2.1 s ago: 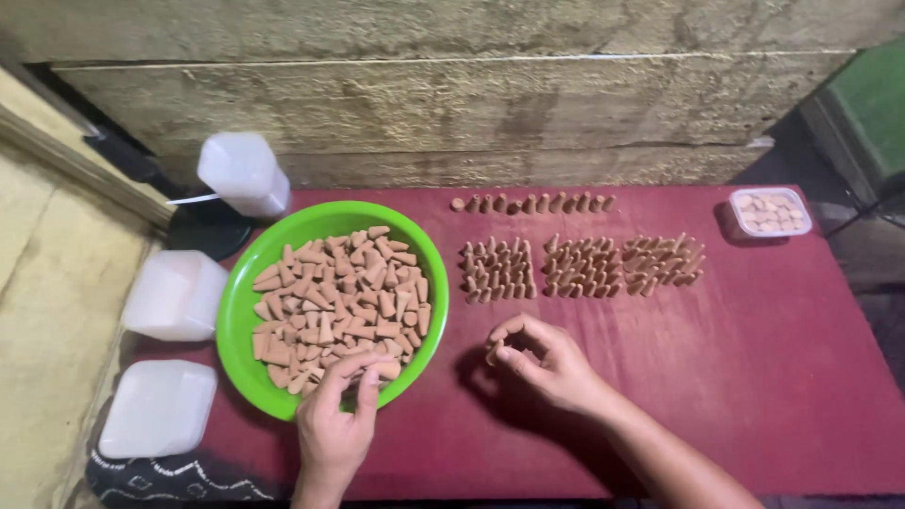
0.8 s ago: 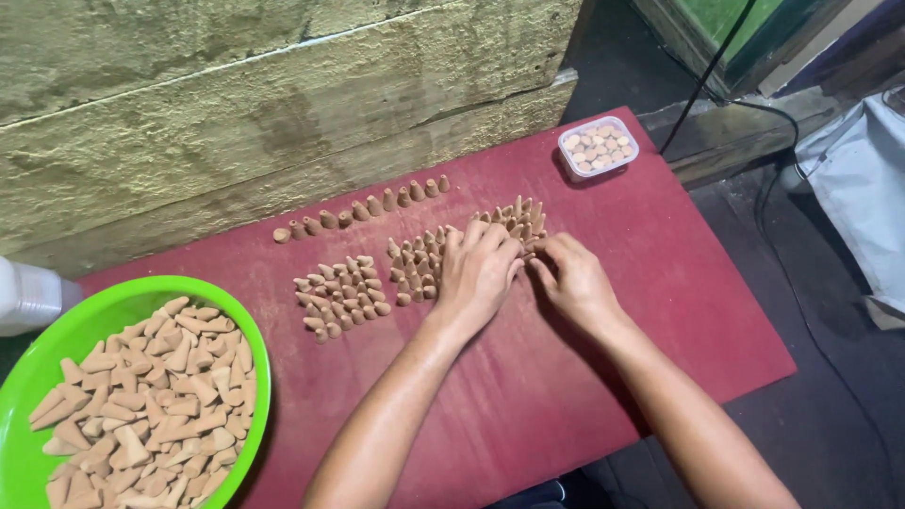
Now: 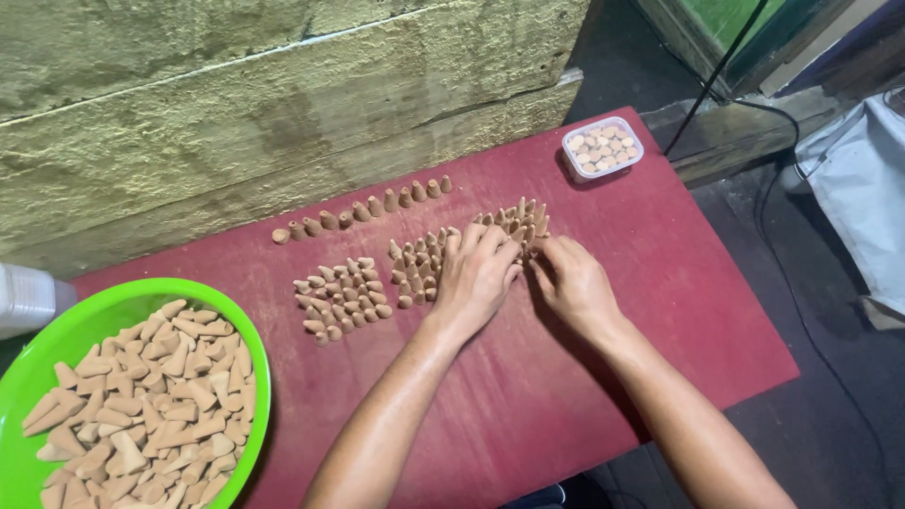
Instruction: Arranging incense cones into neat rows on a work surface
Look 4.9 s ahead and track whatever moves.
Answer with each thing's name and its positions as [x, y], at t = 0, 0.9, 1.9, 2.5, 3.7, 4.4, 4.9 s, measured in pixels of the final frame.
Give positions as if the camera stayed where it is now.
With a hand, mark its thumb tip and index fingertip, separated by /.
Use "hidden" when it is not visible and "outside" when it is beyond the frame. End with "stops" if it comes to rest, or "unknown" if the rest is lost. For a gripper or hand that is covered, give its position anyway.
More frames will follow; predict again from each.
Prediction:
left hand: [518, 272]/[511, 261] [505, 264]/[502, 258] [416, 349]/[422, 351] [412, 352]/[418, 354] [401, 365]/[383, 386] [338, 438]/[358, 409] outside
right hand: [529, 266]/[528, 251] [530, 260]/[533, 252] [534, 264]/[541, 255] [529, 261]/[537, 255] [533, 261]/[541, 253] [488, 301]/[464, 273] [204, 405]/[189, 385]

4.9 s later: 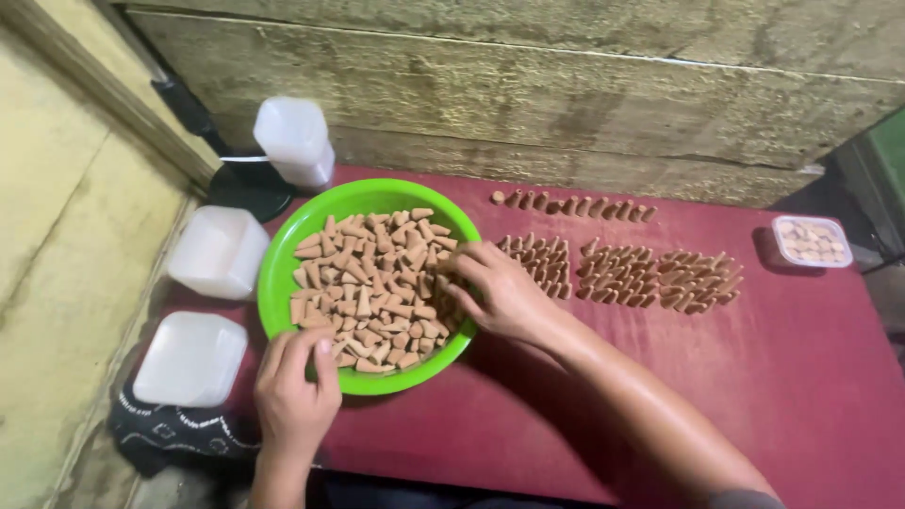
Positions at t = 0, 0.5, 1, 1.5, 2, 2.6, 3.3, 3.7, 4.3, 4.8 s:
left hand: [318, 340]/[329, 333] [294, 313]/[306, 272] [300, 319]/[310, 271] [307, 322]/[313, 269] [381, 265]/[359, 229] [389, 335]/[398, 315] [447, 290]/[442, 231] [398, 334]/[415, 298] [386, 381]/[382, 287] [376, 275]/[379, 245]
right hand: [446, 288]/[438, 269] [356, 301]/[363, 268] [363, 365]/[322, 305] [383, 258]/[365, 210] [461, 237]/[451, 201] [454, 231]/[446, 198] [458, 231]/[445, 197] [455, 233]/[446, 200] [456, 233]/[444, 199] [453, 243]/[449, 201]

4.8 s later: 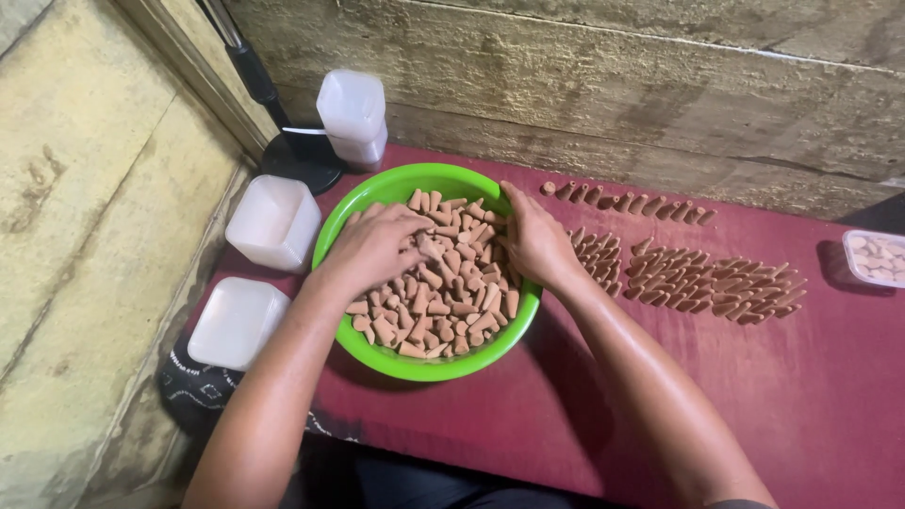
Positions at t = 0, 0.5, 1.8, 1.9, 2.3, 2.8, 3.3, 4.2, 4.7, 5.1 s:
left hand: [426, 258]/[429, 228] [422, 262]/[405, 234] [404, 315]/[428, 272] [391, 293]/[411, 263] [362, 270]/[369, 269] [396, 311]/[394, 314] [396, 323]/[400, 308] [493, 320]/[489, 270] [482, 283]/[486, 242] [457, 295]/[474, 277]
right hand: [503, 232]/[502, 188] [508, 225]/[501, 187] [512, 224]/[503, 187] [511, 225]/[502, 189] [511, 226]/[503, 189] [512, 225]/[504, 188] [512, 225]/[504, 189] [514, 224]/[503, 188] [517, 223]/[504, 187] [523, 219]/[505, 185]

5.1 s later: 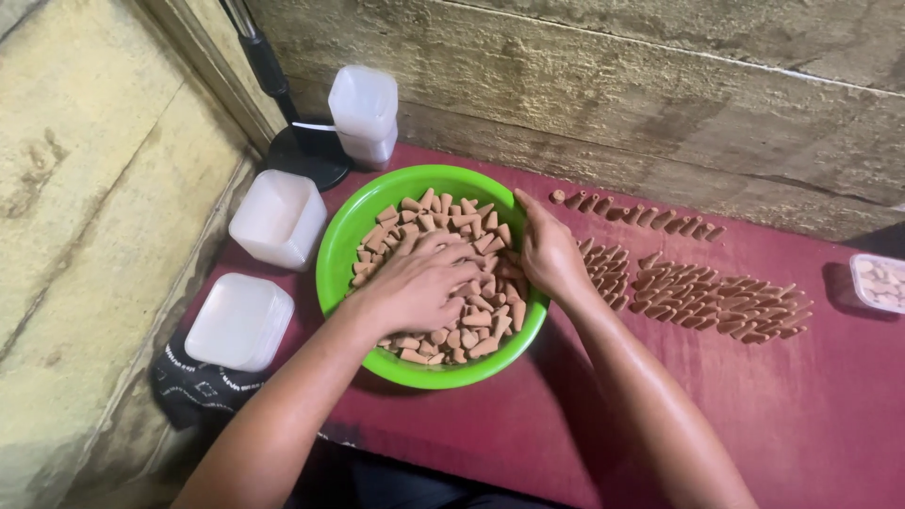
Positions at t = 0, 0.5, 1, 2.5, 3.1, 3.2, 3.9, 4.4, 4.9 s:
left hand: [461, 301]/[478, 284] [448, 252]/[458, 243] [476, 220]/[479, 210] [376, 244]/[392, 219] [370, 243]/[380, 218] stops
right hand: [531, 227]/[513, 192] [528, 228]/[512, 194] [527, 228]/[510, 193] [528, 232]/[512, 198] [470, 200]/[474, 197] [468, 199]/[474, 198] [464, 270]/[469, 240] [422, 332]/[396, 274] [443, 230]/[443, 212]

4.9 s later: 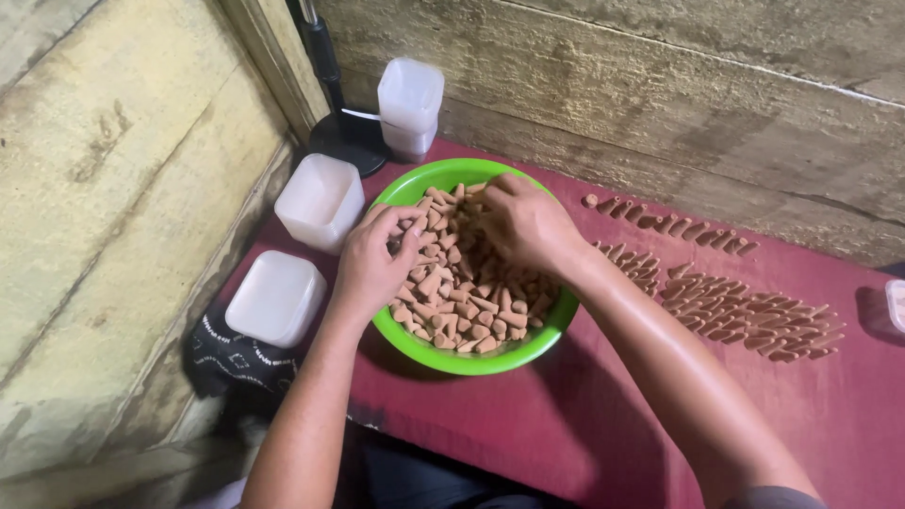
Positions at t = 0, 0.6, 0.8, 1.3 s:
right hand: [483, 226]/[483, 208] [509, 282]/[504, 263] [499, 269]/[508, 232] [443, 280]/[436, 247]

